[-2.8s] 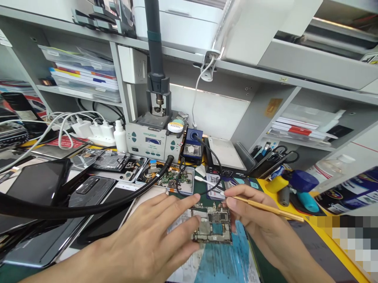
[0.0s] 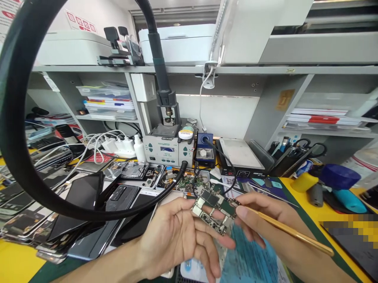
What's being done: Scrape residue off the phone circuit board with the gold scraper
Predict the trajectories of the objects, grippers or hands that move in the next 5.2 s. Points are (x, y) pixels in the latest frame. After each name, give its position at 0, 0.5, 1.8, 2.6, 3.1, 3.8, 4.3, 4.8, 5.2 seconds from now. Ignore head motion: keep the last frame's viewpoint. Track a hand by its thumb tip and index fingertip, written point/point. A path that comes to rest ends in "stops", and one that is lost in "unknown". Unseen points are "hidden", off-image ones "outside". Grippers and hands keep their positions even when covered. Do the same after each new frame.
phone circuit board: (215, 209) (219, 211) (219, 216) (218, 220) (218, 222) stops
gold scraper: (281, 226) (288, 223) (300, 203) (288, 211) (277, 206) (273, 205) (281, 211) (288, 221) (288, 225)
left hand: (195, 198)/(226, 224) (197, 198)/(224, 238) (204, 230)/(210, 198) (206, 232)/(208, 200) (211, 238)/(207, 202) (211, 242)/(209, 204) (210, 238)/(208, 204) (210, 239)/(210, 206) (209, 239)/(210, 207)
right hand: (236, 206)/(231, 207) (239, 200)/(236, 205) (260, 191)/(252, 189) (246, 205)/(242, 210) (243, 202)/(240, 211) (243, 204)/(240, 210) (243, 205)/(241, 214) (247, 212)/(243, 220) (245, 215)/(240, 221)

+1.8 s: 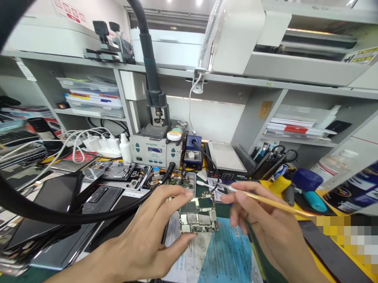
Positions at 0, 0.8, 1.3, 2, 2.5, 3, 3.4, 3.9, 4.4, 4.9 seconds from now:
phone circuit board: (198, 215) (198, 219) (197, 220) stops
gold scraper: (269, 201) (258, 209) (249, 204) (247, 204) (252, 209) (258, 217) (257, 221) (257, 220) (254, 213) (255, 212)
left hand: (184, 229)/(191, 197) (186, 232)/(189, 200) (190, 237)/(188, 202) (190, 241)/(189, 204) (189, 237)/(189, 203) (189, 238)/(190, 206) stops
right hand: (237, 191)/(231, 189) (223, 204)/(221, 209) (221, 201)/(219, 210) (222, 203)/(219, 209) (221, 204)/(219, 213) (225, 211)/(220, 218) (223, 214)/(218, 219) (222, 213)/(217, 220) (222, 210)/(217, 214) (223, 208)/(218, 213)

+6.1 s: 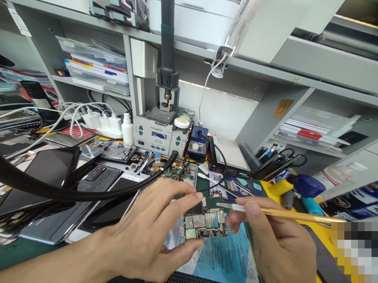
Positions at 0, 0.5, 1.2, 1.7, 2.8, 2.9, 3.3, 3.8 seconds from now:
phone circuit board: (205, 219) (204, 216) (207, 212) (209, 209) (211, 211) (210, 211) (210, 208) (216, 215)
gold scraper: (279, 214) (271, 236) (259, 214) (256, 209) (271, 218) (271, 219) (276, 227) (294, 245)
left hand: (192, 235)/(199, 198) (191, 233)/(199, 199) (188, 231)/(197, 190) (186, 232)/(192, 185) (185, 226)/(200, 193) (185, 225)/(199, 193) (186, 226)/(200, 192) (186, 233)/(206, 203)
right hand: (246, 201)/(236, 204) (227, 202)/(222, 200) (224, 202)/(219, 196) (223, 201)/(217, 195) (234, 206)/(227, 196) (234, 206)/(227, 195) (233, 204)/(227, 195) (239, 209)/(230, 202)

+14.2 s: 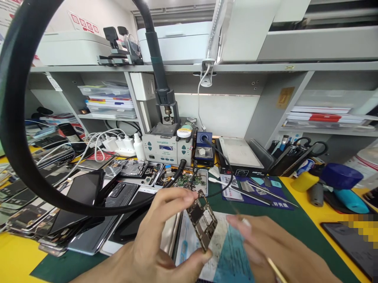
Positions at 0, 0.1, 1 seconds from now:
gold scraper: hidden (280, 247) (245, 246)
left hand: (196, 247)/(191, 201) (195, 247)/(188, 194) (198, 253)/(197, 182)

